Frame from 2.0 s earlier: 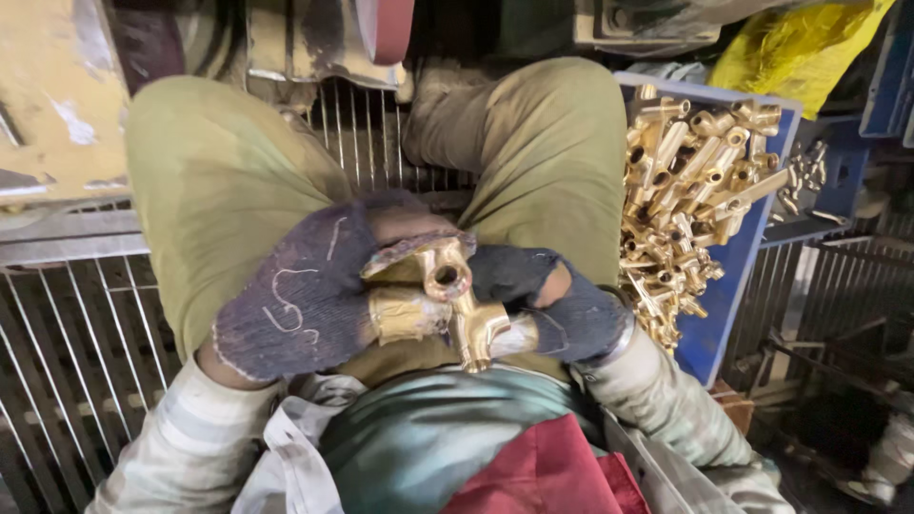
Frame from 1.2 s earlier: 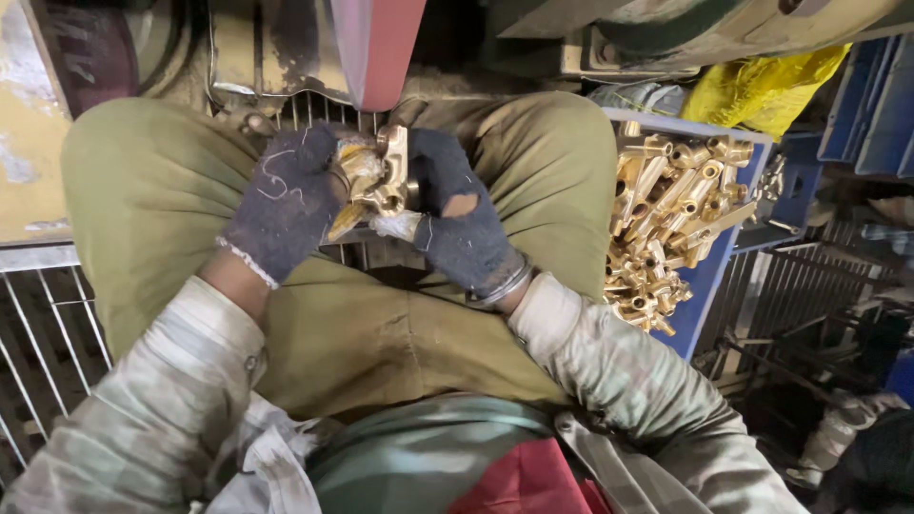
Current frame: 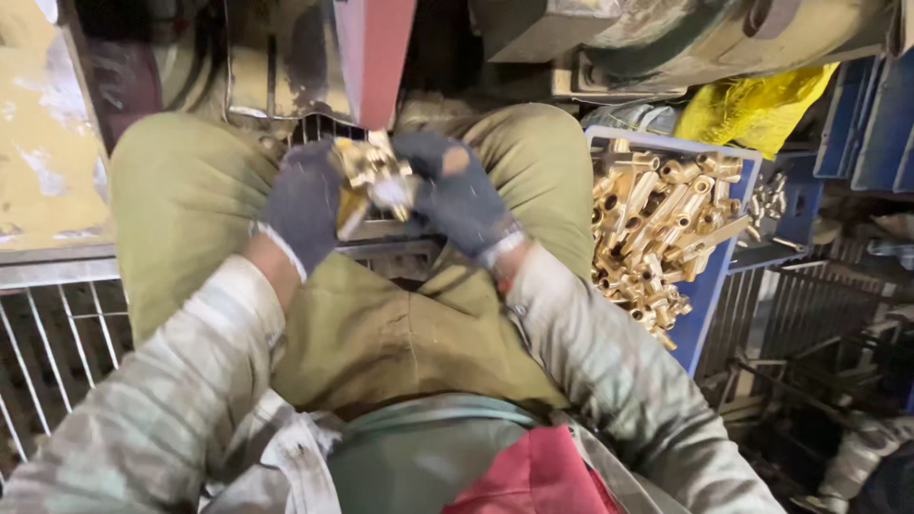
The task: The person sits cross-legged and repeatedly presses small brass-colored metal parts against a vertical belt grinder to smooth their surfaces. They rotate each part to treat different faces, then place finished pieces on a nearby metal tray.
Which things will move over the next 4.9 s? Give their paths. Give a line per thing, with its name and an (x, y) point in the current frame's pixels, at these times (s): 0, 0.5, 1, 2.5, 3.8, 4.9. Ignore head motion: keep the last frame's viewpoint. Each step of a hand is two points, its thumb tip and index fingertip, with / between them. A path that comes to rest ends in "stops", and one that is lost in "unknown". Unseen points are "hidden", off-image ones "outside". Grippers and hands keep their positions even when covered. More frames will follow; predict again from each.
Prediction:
brass faucet body: (377, 164) (451, 263) (458, 226) (475, 253) (385, 126) (421, 137)
left hand: (365, 187)/(350, 157) (371, 258)/(373, 223) (458, 263)/(430, 191) (434, 278)/(432, 211) (307, 136)/(315, 128) (364, 164)/(359, 124)
right hand: (373, 188)/(378, 151) (472, 305)/(455, 237) (456, 254)/(477, 178) (455, 271)/(487, 203) (392, 136)/(397, 75) (451, 159)/(454, 94)

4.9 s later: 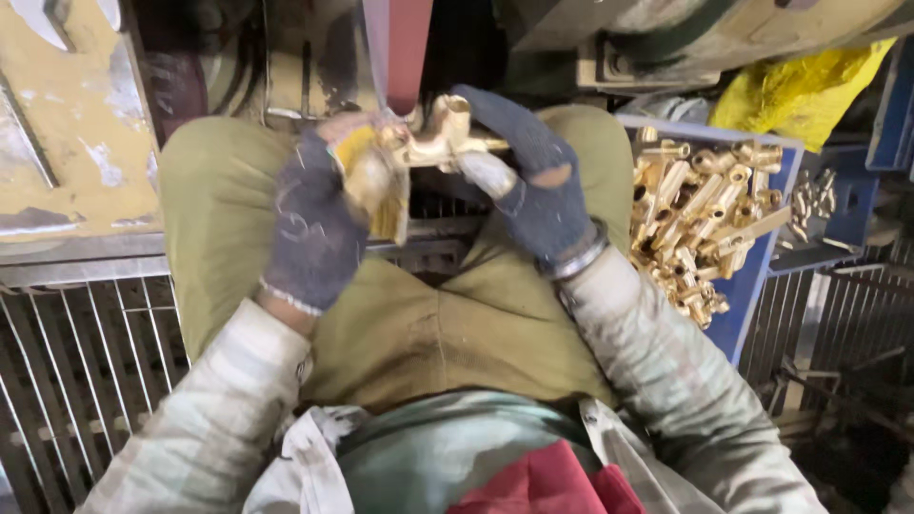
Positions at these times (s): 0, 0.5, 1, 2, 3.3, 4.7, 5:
brass faucet body: (437, 141) (399, 132) (398, 134) (436, 165) (394, 131) (462, 256) (437, 192)
left hand: (384, 170)/(378, 131) (378, 141)/(350, 124) (367, 148)/(356, 134) (395, 195)/(376, 151) (371, 144)/(364, 140) (399, 266)/(402, 224) (399, 217)/(381, 176)
right hand: (467, 161)/(468, 99) (430, 127)/(420, 105) (432, 106)/(417, 113) (460, 182)/(465, 131) (436, 126)/(422, 106) (461, 272)/(486, 193) (475, 197)/(492, 165)

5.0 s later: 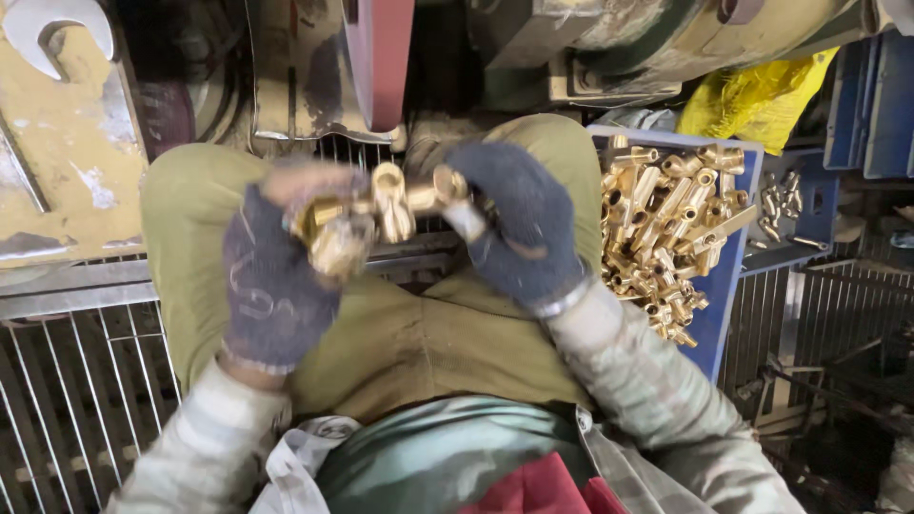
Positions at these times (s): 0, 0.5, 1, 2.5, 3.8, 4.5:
brass faucet body: (404, 198) (356, 129) (349, 133) (369, 139) stops
left hand: (365, 225)/(344, 184) (313, 167)/(306, 160) (323, 154)/(317, 132) (318, 162)/(313, 136) (317, 158)/(317, 141) (326, 177)/(316, 161)
right hand: (444, 202)/(459, 170) (383, 143)/(403, 124) (380, 134)/(394, 137) (417, 118)/(414, 127) (395, 149)/(408, 132) (405, 153)/(410, 149)

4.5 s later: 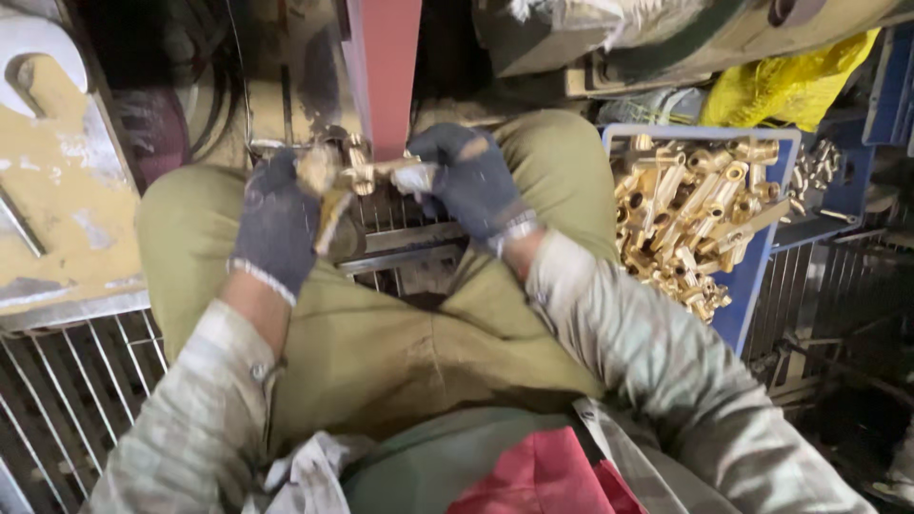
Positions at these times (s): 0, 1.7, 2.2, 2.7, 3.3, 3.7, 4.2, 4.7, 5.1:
brass faucet body: (367, 168) (388, 246) (632, 223) hidden hidden hidden hidden hidden hidden
brass faucet body: hidden hidden hidden hidden outside (379, 332) (445, 295) (402, 184) (402, 187)
left hand: (325, 201)/(315, 185) (345, 303)/(314, 253) (304, 273)/(256, 248) unknown
right hand: (404, 178)/(409, 172) (457, 238)/(446, 173) (629, 257)/(627, 223) (643, 321)/(651, 273) (635, 282)/(662, 249) (423, 335)/(384, 281) (453, 335)/(447, 255) (400, 233)/(404, 161) (391, 232)/(389, 157)

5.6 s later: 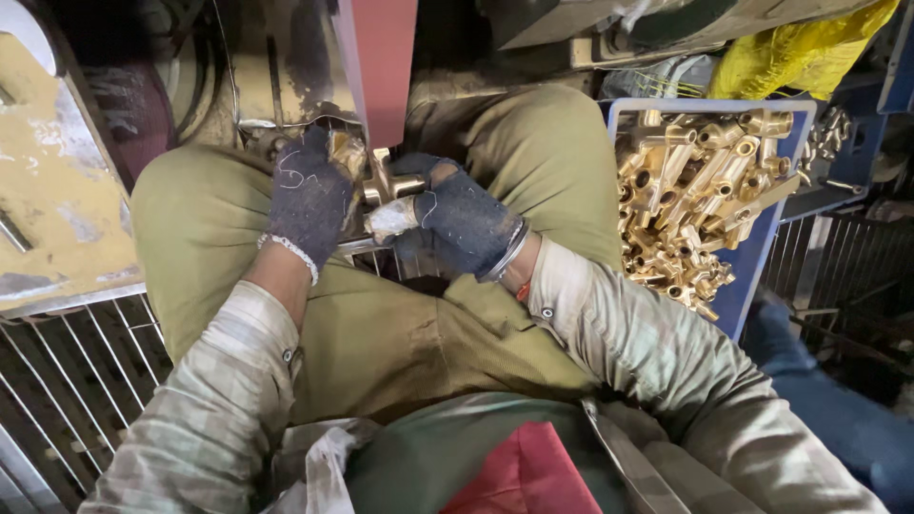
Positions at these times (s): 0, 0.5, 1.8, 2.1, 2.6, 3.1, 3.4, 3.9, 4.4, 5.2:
brass faucet body: (386, 183) (372, 169) (408, 258) (390, 204) (376, 185) (362, 182) (374, 179) (422, 308) (443, 237) (393, 154)
left hand: (345, 177)/(349, 159) (350, 193)/(349, 184) (393, 263)/(386, 207) (356, 203)/(365, 179) (356, 208)/(351, 181) (352, 199)/(356, 172) (364, 208)/(363, 175) (410, 313)/(375, 270) (384, 267)/(380, 225) (354, 192)/(367, 170)
right hand: (380, 213)/(369, 183) (384, 187)/(368, 188) (410, 298)/(422, 227) (378, 260)/(388, 184) (366, 233)/(366, 150) (360, 193)/(356, 162) (373, 217)/(369, 167) (455, 360)/(429, 273) (444, 282)/(455, 200) (382, 187)/(406, 143)

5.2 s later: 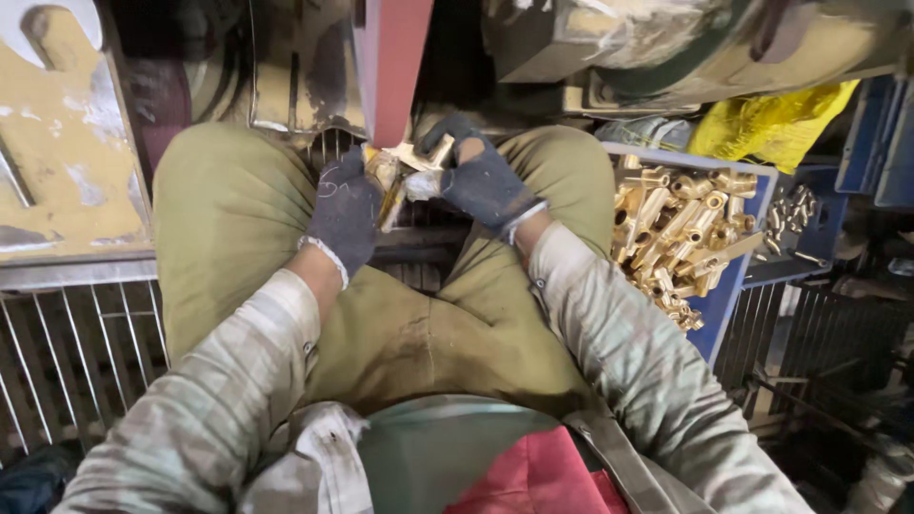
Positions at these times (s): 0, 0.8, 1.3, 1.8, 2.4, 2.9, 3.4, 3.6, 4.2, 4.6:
brass faucet body: (417, 158) (470, 273) (427, 177) (429, 166) (458, 237) (402, 166) (387, 153) (389, 152) (437, 198) (454, 224)
left hand: (376, 191)/(391, 173) (395, 284)/(412, 234) (386, 193)/(399, 175) (390, 185)/(401, 175) (391, 254)/(389, 205) (366, 189)/(354, 153) (354, 171)/(352, 147) (361, 167)/(351, 156) (391, 216)/(372, 192) (391, 241)/(372, 200)
right hand: (406, 182)/(430, 149) (463, 293)/(484, 232) (420, 213)/(435, 164) (422, 201)/(441, 151) (463, 268)/(484, 198) (422, 178)/(425, 127) (418, 142)/(407, 126) (422, 132)/(415, 130) (463, 198)/(464, 162) (457, 257)/(481, 169)

